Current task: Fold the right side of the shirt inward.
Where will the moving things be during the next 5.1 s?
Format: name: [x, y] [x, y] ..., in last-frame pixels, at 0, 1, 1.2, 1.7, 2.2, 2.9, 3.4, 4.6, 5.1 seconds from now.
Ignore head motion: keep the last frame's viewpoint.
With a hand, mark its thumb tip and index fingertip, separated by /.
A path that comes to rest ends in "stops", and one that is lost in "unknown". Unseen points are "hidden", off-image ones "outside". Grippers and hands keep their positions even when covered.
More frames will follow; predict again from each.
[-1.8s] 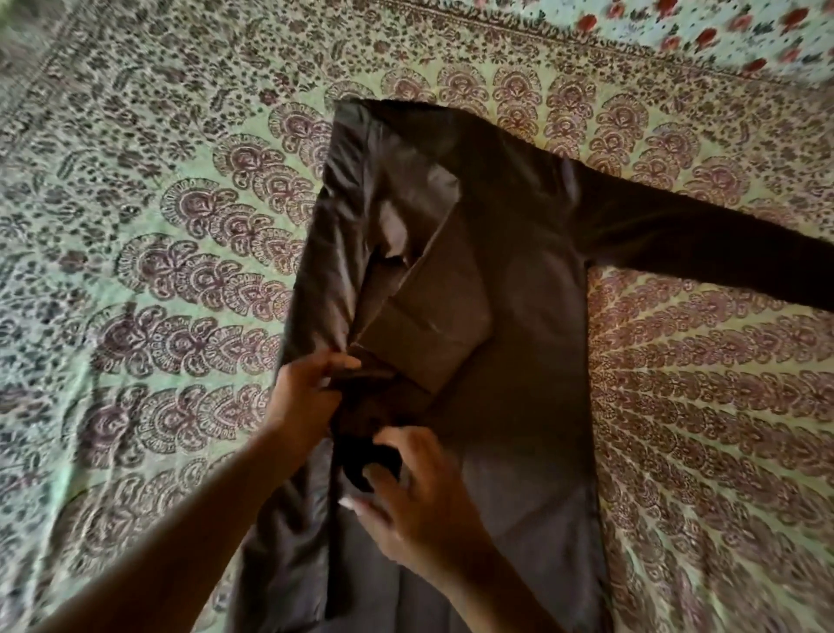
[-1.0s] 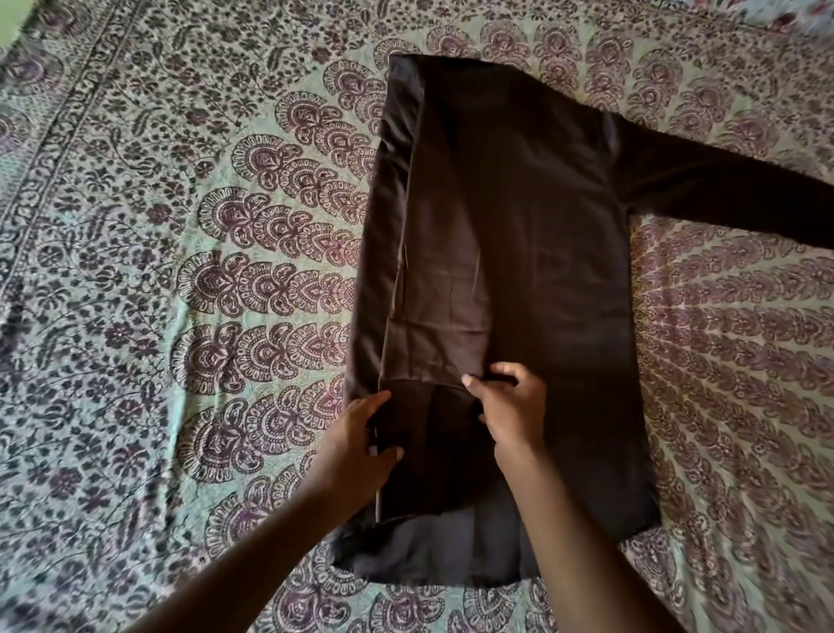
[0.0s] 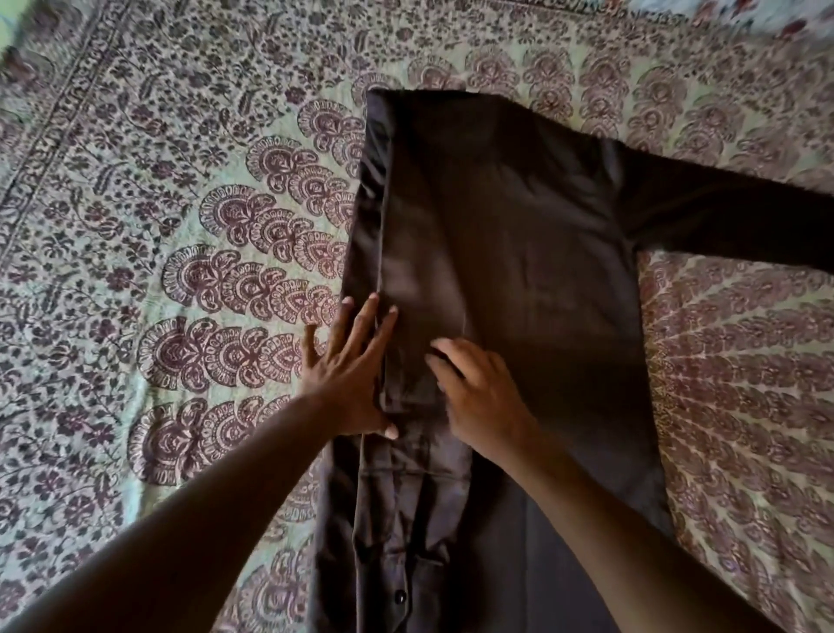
dark brown long-sleeved shirt: [495, 339] [496, 317] [493, 318] [491, 319] [491, 321] [494, 325] [490, 312] [488, 348] [488, 348]
left hand: [403, 433]/[388, 300] [408, 252]/[367, 222] [377, 244]/[359, 230] [345, 252]/[346, 242] [347, 248]/[347, 239] [385, 248]/[383, 207] [398, 438]/[400, 420] [399, 619]/[378, 465] [508, 475]/[510, 423]
right hand: [449, 389]/[433, 362] [460, 279]/[452, 286] [434, 299]/[425, 295] [437, 284]/[434, 302] [433, 294]/[457, 272] [477, 291]/[495, 274] [448, 385]/[444, 378] [425, 524]/[419, 457] [594, 406]/[598, 393]

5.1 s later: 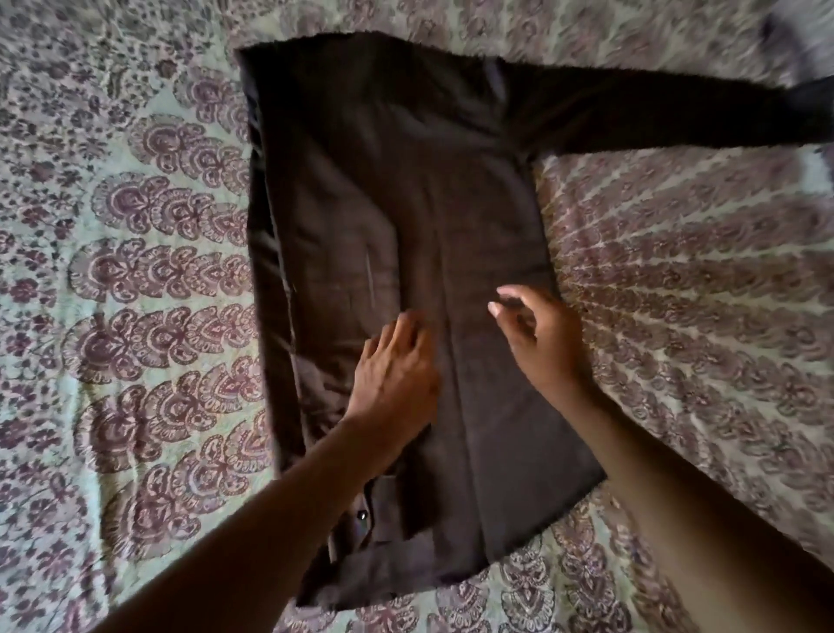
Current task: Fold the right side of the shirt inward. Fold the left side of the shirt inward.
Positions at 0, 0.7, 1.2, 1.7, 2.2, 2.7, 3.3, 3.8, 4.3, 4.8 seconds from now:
dark brown long-sleeved shirt: [410, 287] [398, 254] [400, 249] [424, 242] [405, 258] [401, 253] [397, 253] [390, 263] [392, 267] [381, 276]
left hand: [434, 383]/[428, 337] [606, 258]/[577, 209] [596, 260]/[575, 209] [600, 207]/[584, 188] [341, 134]/[350, 118] [145, 102]/[131, 86] [205, 130]/[192, 93] [323, 162]/[323, 154] [462, 202]/[461, 169] [475, 218]/[458, 210]
right hand: [495, 303]/[499, 293] [750, 142]/[765, 132] [762, 117]/[777, 121] [636, 188]/[641, 175] [459, 186]/[468, 156] [412, 142]/[407, 133] [422, 177]/[425, 159] [433, 177]/[434, 166] [500, 291]/[505, 268] [520, 376]/[539, 321]

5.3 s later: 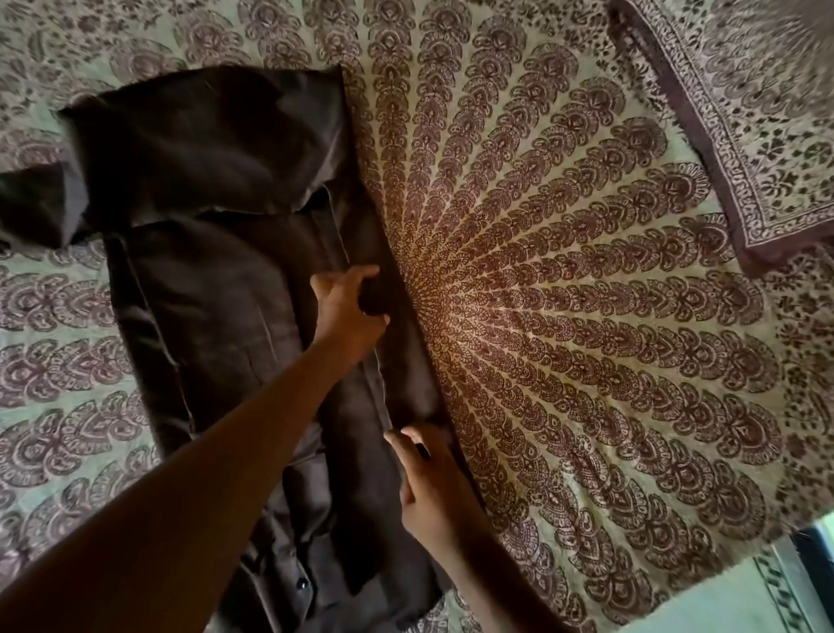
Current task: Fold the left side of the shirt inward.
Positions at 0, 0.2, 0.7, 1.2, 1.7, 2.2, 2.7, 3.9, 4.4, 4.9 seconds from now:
dark brown long-sleeved shirt: [280, 333] [283, 331] [287, 327] [281, 326] [280, 328] [280, 328] [280, 328] [280, 328] [305, 313] [285, 308]
left hand: [382, 321]/[375, 271] [373, 349]/[373, 318] [373, 377]/[363, 323] [402, 420]/[401, 332] [402, 454]/[403, 326] [409, 474]/[381, 406] [419, 499]/[380, 412] [280, 313]/[258, 292] [10, 238]/[6, 235] outside
right hand: [406, 478]/[385, 431] [413, 473]/[406, 450] [446, 506]/[459, 457] [434, 450]/[432, 423] [429, 490]/[430, 424] [431, 429]/[416, 389] [365, 317]/[349, 264] [327, 297]/[335, 250] [144, 243]/[156, 201] [149, 249]/[160, 209]

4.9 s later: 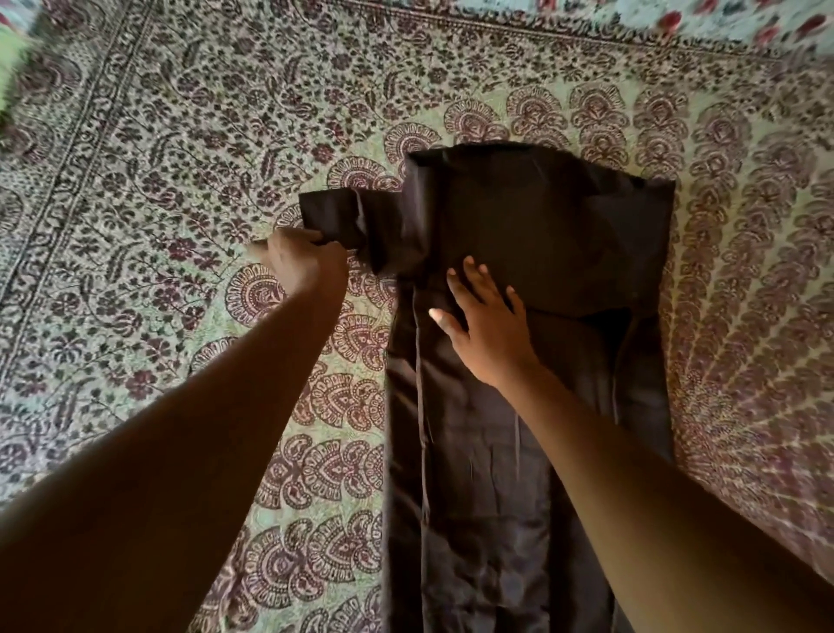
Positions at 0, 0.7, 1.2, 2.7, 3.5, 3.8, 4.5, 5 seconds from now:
dark brown long-sleeved shirt: [528, 411] [536, 427] [529, 428] [512, 412] [505, 398] [511, 398] [515, 402] [507, 399]
left hand: [329, 244]/[327, 242] [633, 440]/[654, 418] outside [575, 364]/[560, 344] [605, 215]/[644, 204] [624, 198]/[659, 209] [648, 195]/[659, 170] [636, 199]/[603, 202]
right hand: [436, 309]/[450, 269] [677, 288]/[629, 329] [667, 557]/[666, 543] [655, 394]/[666, 377] [621, 359]/[626, 375] [618, 353]/[636, 379] [630, 349]/[645, 379] [619, 363]/[645, 390]

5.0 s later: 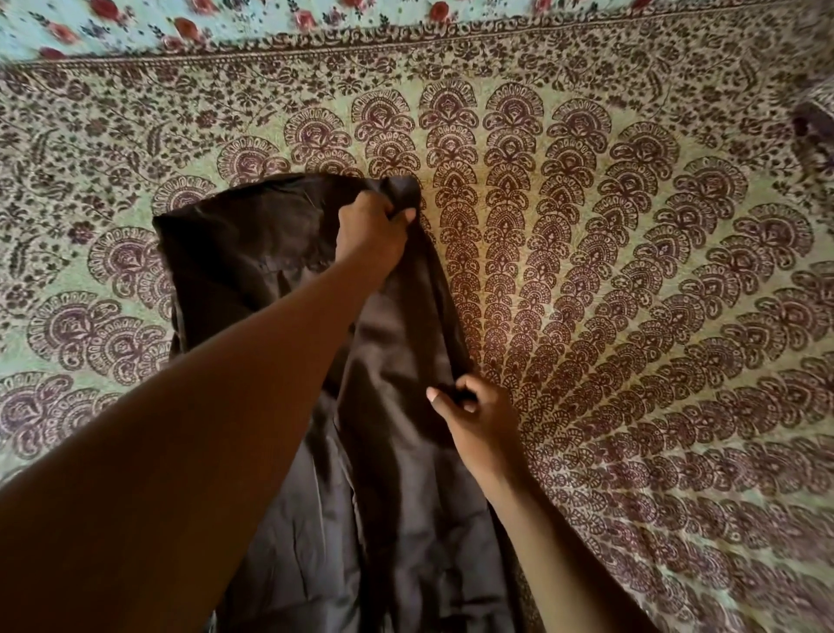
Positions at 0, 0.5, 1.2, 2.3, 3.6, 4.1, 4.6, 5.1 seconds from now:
dark brown long-sleeved shirt: [336, 450] [333, 458] [338, 470] [337, 538] outside outside outside outside
left hand: [411, 209]/[389, 218] [392, 219]/[373, 211] [364, 329]/[351, 328] [403, 527]/[388, 486] outside outside outside outside
right hand: [426, 389]/[454, 414] [434, 415]/[449, 399] [461, 497]/[481, 489] outside/[500, 581] outside outside outside outside

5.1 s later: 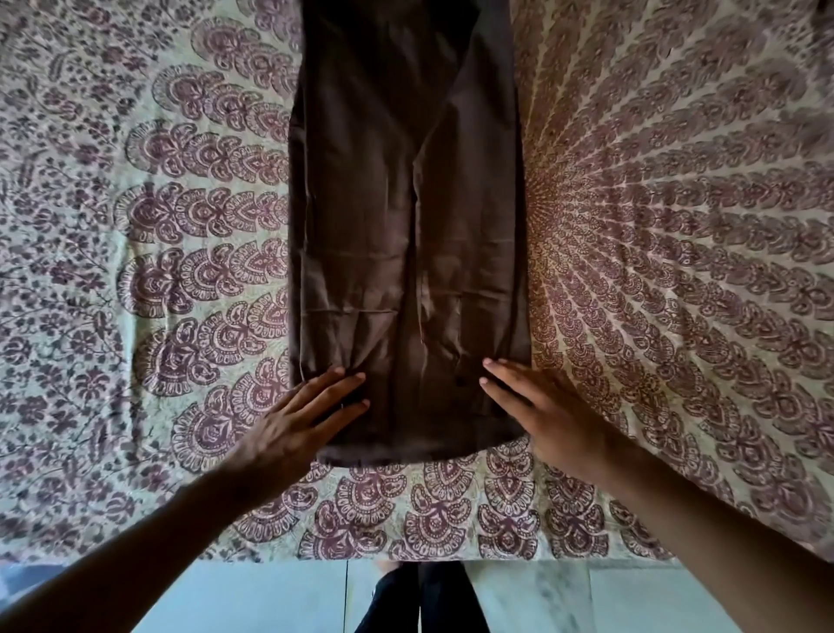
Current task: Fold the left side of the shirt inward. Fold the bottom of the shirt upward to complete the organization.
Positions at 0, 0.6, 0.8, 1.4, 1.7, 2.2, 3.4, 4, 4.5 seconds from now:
dark brown long-sleeved shirt: [408, 202] [408, 202] [408, 202] [407, 182] [410, 136] [411, 135] [402, 107] [408, 41] [407, 57]
left hand: [300, 432]/[361, 395] [330, 417]/[370, 378] [271, 425]/[334, 387] [330, 347]/[357, 326] [330, 178]/[332, 180] [328, 178]/[325, 177] [367, 245]/[356, 210] [306, 35]/outside outside
right hand: [543, 425]/[489, 375] [559, 398]/[488, 368] [561, 389]/[494, 371] [528, 357]/[492, 330] [509, 190]/[503, 169] [487, 167]/[503, 177] [460, 256]/[469, 197] [526, 84]/[516, 23] outside

